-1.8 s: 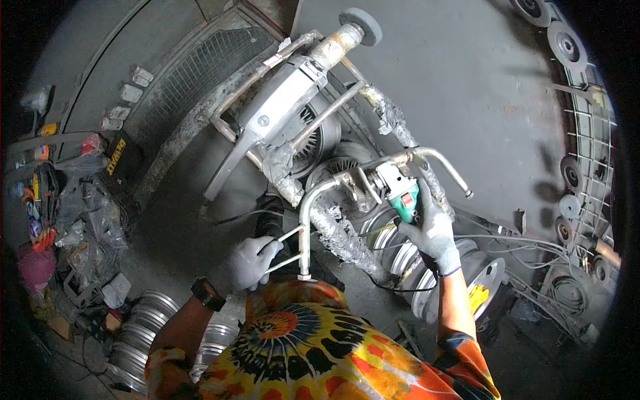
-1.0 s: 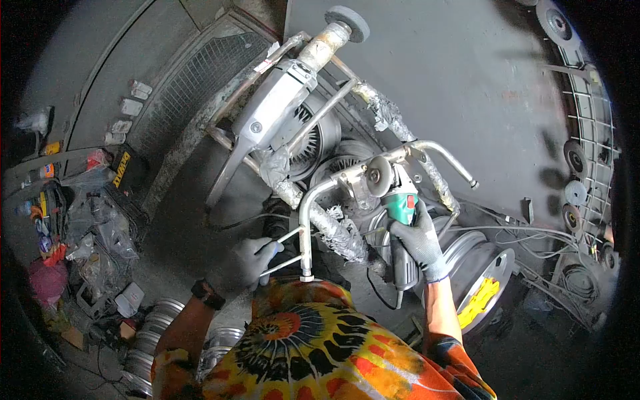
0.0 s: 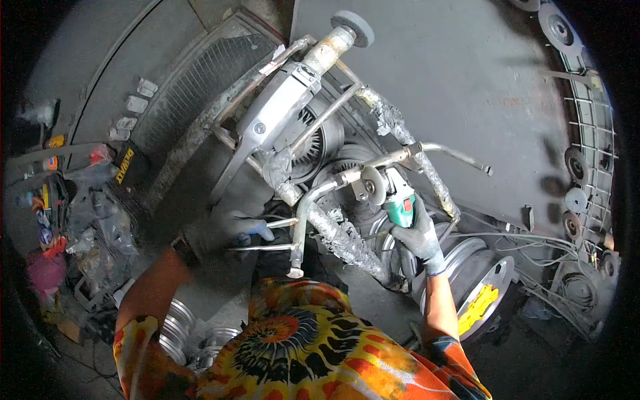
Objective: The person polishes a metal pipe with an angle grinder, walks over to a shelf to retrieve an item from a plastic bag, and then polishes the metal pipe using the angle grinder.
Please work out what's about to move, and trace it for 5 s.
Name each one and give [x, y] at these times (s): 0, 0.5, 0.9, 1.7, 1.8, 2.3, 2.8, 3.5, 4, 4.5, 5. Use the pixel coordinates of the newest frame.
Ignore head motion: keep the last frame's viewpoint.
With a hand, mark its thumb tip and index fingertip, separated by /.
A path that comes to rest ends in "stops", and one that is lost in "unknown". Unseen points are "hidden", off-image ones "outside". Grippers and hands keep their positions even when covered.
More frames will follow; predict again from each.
bent metal pipe frame: [360, 171] [363, 170] [363, 169] [362, 169] [362, 169] [363, 170] [365, 171] [366, 172] [370, 169] stops
green angle grinder: [400, 210] [404, 210] [409, 221] [404, 204] [402, 203] [407, 214] [412, 224] [405, 224] [400, 212] stops
left hand: [260, 238]/[271, 235] [257, 234]/[267, 237] [254, 239]/[269, 236] [256, 241]/[270, 239] [257, 241]/[273, 238] [263, 237]/[269, 241] [267, 230]/[272, 243] [275, 241]/[279, 247] [270, 239]/[273, 247] [263, 226]/[268, 239] [253, 218]/[255, 222]
right hand: [394, 226]/[408, 190] [396, 226]/[408, 187] [400, 235]/[416, 194] [399, 222]/[412, 180] [398, 221]/[410, 181] [399, 230]/[415, 187] [404, 242]/[419, 197] [399, 241]/[411, 202] [390, 226]/[410, 189] [392, 222]/[421, 195] [386, 223]/[411, 195]

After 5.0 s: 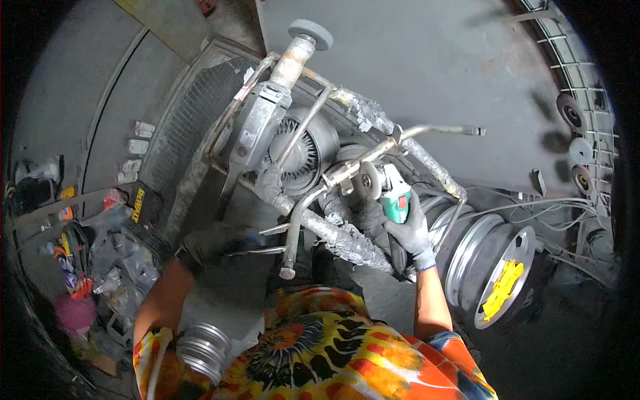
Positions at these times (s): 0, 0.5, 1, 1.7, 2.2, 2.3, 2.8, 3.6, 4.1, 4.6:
green angle grinder: [396, 205] [390, 209] [383, 212] [370, 221] [366, 221] [374, 216] [392, 196] [401, 212] [397, 216] [393, 204]
left hand: [251, 235]/[256, 239] [244, 227]/[246, 220] [239, 220]/[238, 218] [232, 216]/[238, 213] [239, 213]/[240, 215] [240, 214]/[241, 215] [243, 222]/[236, 221] [251, 229]/[245, 227] stops
right hand: [384, 218]/[405, 184] [379, 222]/[399, 190] [370, 222]/[392, 195] [357, 229]/[370, 211] [355, 230]/[365, 214] [362, 225]/[375, 205] [388, 214]/[398, 176] [394, 233]/[403, 185] [395, 235]/[400, 193] [386, 219]/[399, 182]

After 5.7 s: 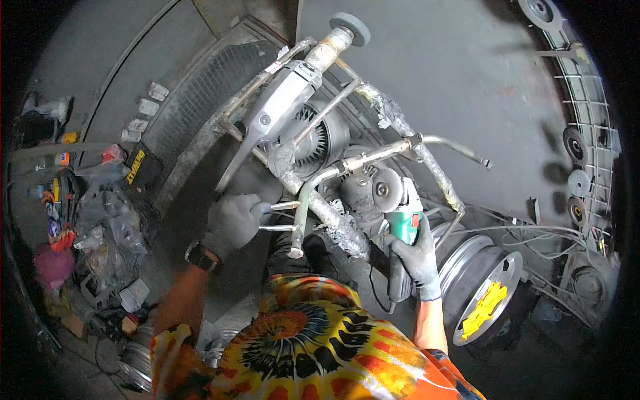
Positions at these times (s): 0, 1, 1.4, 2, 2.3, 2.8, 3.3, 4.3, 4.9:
green angle grinder: [404, 226] [383, 240] [379, 227] [379, 216] [379, 221] [378, 219] [386, 236] [381, 224] [403, 207]
left hand: [265, 203]/[255, 208] [269, 240]/[268, 231] [280, 244]/[283, 241] [277, 249]/[278, 241] [278, 247]/[277, 243] [277, 247]/[277, 246] [281, 246]/[281, 242] [284, 244]/[280, 241] [267, 254]/[272, 237]
right hand: [391, 236]/[407, 208] [374, 249]/[382, 234] [369, 233]/[378, 224] [366, 221]/[377, 211] [367, 228]/[381, 216] [367, 227]/[380, 217] [376, 243]/[389, 231] [368, 227]/[384, 220] [389, 210]/[416, 201]

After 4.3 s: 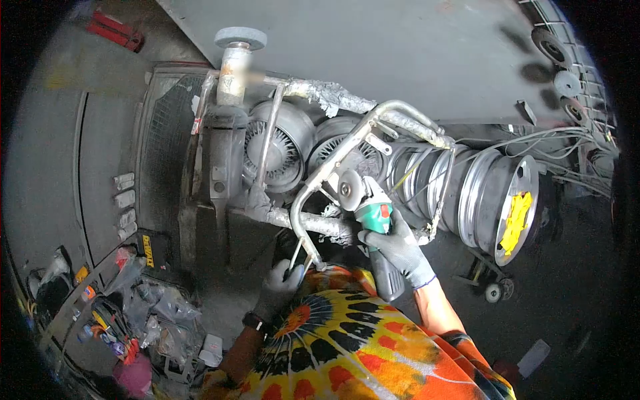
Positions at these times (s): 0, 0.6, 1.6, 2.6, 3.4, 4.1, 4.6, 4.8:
bent metal pipe frame: [340, 153] [338, 148] [335, 148] [332, 148] [331, 149] [332, 146] [333, 143] [333, 141]
green angle grinder: [374, 218] [389, 190] [387, 185] [380, 191] [383, 186] [388, 177] [369, 196] [377, 188]
left hand: [301, 272]/[296, 270] [293, 283]/[288, 268] [275, 270]/[270, 256] [248, 265]/[259, 251] [243, 255]/[238, 239] [235, 236]/[226, 232] [224, 231]/[220, 228] [223, 234]/[222, 229]
right hand: [363, 232]/[377, 209] [376, 202]/[400, 174] [377, 200]/[402, 161] [371, 204]/[395, 168] [372, 202]/[395, 163] [378, 193]/[401, 155] [364, 214]/[383, 173] [370, 204]/[390, 165]

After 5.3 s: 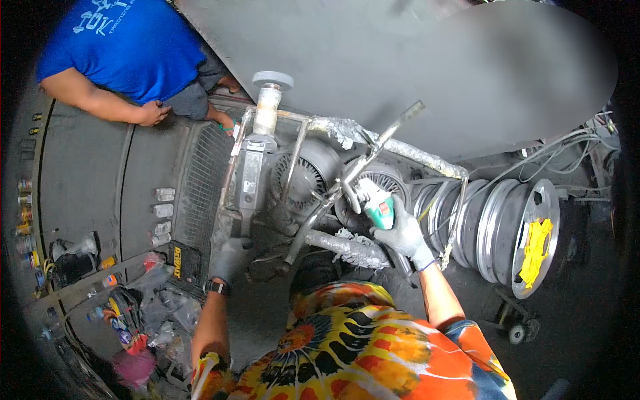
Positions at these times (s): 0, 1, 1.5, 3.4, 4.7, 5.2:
bent metal pipe frame: [352, 174] [348, 171] [332, 204] [351, 209] stops
green angle grinder: [380, 212] [471, 270] [459, 309] [531, 264] hidden hidden
left hand: [252, 245]/[250, 245] [300, 274]/[293, 277] [293, 323]/[276, 316] [232, 366]/[225, 349] [316, 351]/[319, 349] [290, 384]/[294, 379]
right hand: [375, 228]/[395, 190] [462, 278]/[465, 259] [434, 302]/[438, 277] [522, 260]/[519, 256] [485, 244]/[497, 228] [260, 368]/[253, 363]

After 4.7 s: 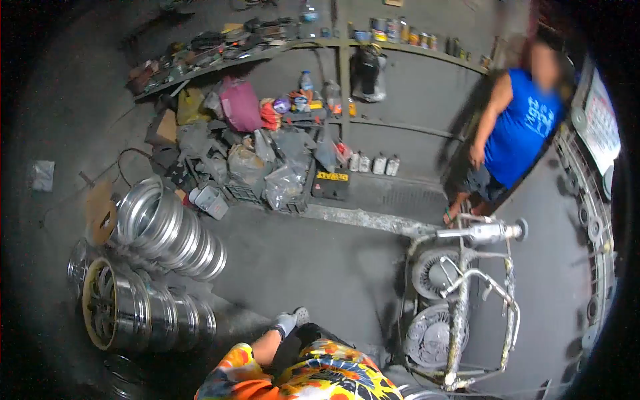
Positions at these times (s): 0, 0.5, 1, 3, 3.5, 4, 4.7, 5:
clear plastic bag: hidden hidden hidden [229, 133] [224, 135] [228, 148] hidden hidden
yellow sanding disc: hidden hidden hidden [220, 131] [207, 150] [224, 155] hidden hidden
left hand: [295, 312]/[292, 316] [241, 280]/[245, 286] [211, 291]/[216, 295] [220, 124]/[224, 122] [205, 144]/[209, 144] [221, 147]/[228, 146] [200, 179]/[201, 182] [204, 204]/[207, 208]
right hand: [487, 395]/[498, 397] [346, 246]/[349, 239] [248, 105]/[245, 101] [237, 123]/[240, 119] [243, 121]/[243, 120] [227, 150]/[234, 134] [258, 84]/[262, 81] [258, 84]/[262, 81]

